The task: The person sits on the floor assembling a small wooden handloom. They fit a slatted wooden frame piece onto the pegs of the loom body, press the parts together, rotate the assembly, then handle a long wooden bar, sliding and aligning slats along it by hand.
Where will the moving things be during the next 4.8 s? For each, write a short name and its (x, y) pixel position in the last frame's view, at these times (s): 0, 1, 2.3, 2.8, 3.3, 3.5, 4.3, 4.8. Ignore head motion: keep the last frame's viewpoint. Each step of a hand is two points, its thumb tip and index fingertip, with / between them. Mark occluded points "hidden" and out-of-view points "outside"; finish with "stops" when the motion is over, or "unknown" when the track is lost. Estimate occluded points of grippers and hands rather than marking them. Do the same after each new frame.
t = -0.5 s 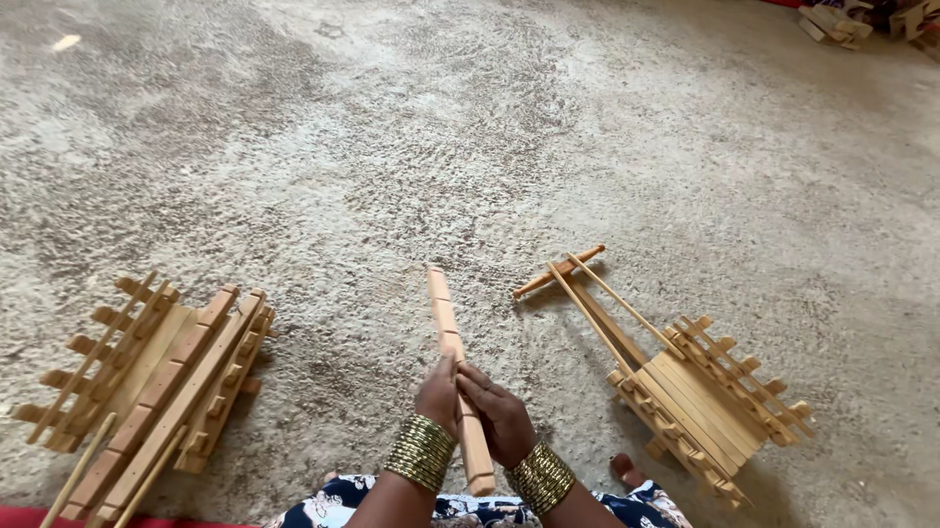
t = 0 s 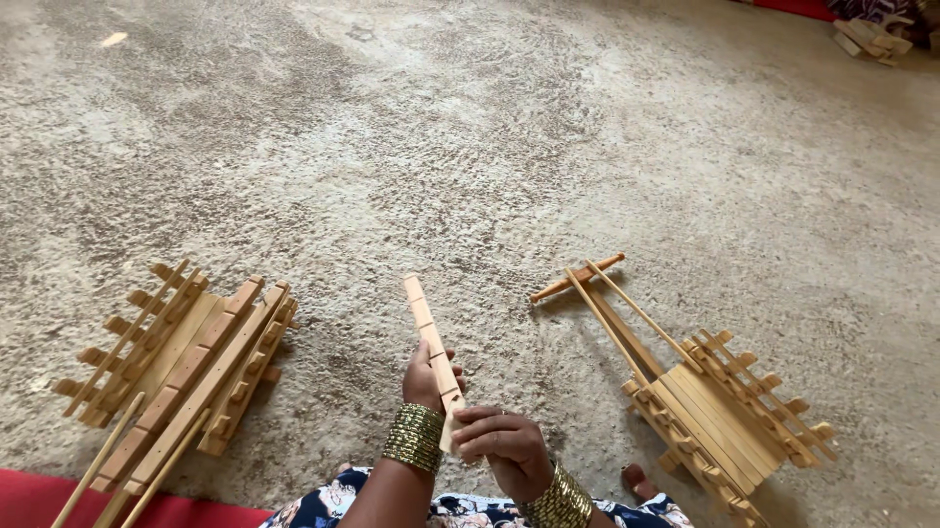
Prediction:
long notched wooden bar: (439, 362) (479, 382) (475, 387) (476, 384) (436, 356) (434, 355) (419, 344) (517, 408)
small piece of sandpaper: (449, 436) (476, 374) (468, 381) (467, 382) (441, 435) (450, 425) (444, 418) (522, 348)
left hand: (418, 343)/(449, 353) (463, 360)/(486, 366) (459, 362)/(482, 369) (470, 375)/(473, 377) (418, 346)/(440, 348) (422, 351)/(440, 358) (399, 336)/(429, 342) (496, 381)/(512, 392)
right hand: (470, 444)/(462, 451) (475, 410)/(476, 376) (474, 397)/(466, 385) (479, 396)/(468, 380) (460, 430)/(446, 422) (463, 426)/(451, 416) (463, 429)/(446, 418) (528, 364)/(519, 351)

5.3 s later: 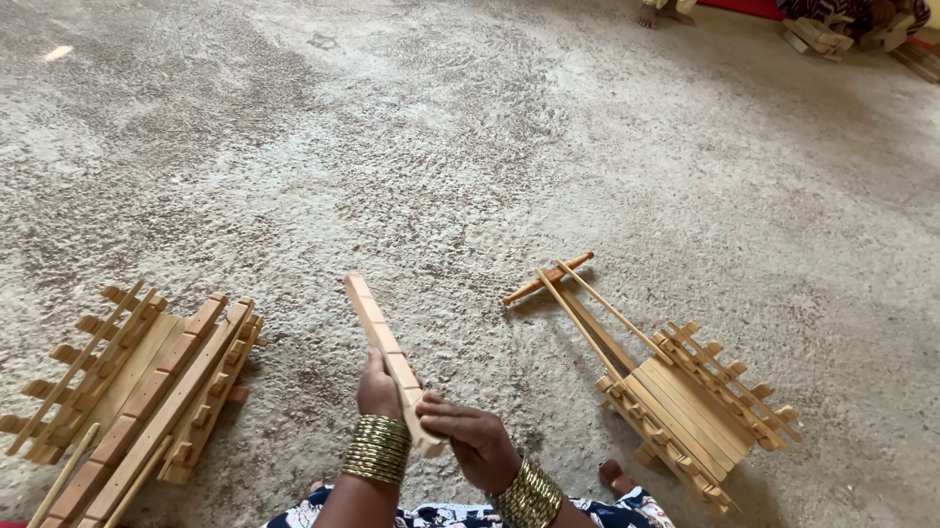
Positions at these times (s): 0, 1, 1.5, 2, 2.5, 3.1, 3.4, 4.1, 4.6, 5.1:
long notched wooden bar: (392, 358) (493, 404) (396, 361) (412, 369) (459, 404) (487, 435) (479, 447) (494, 401) (462, 402) (465, 409)
small piece of sandpaper: (420, 425) (509, 342) (448, 440) hidden hidden (513, 371) (514, 374) (492, 386) (479, 393) (486, 395)
left hand: (375, 351)/(408, 361) (478, 379)/(493, 385) (374, 345)/(393, 347) (394, 359)/(405, 357) (449, 387)/(468, 390) (469, 425)/(488, 444) (470, 440)/(487, 449) (494, 438)/(480, 398) (431, 404)/(435, 395) (435, 425)/(426, 393)
right hand: (439, 425)/(422, 418) (509, 359)/(501, 344) (474, 442)/(455, 437) (504, 443)/(489, 431) (498, 438)/(482, 441) (534, 388)/(510, 371) (531, 393)/(509, 374) (511, 397)/(508, 381) (490, 404)/(480, 383) (501, 411)/(476, 394)

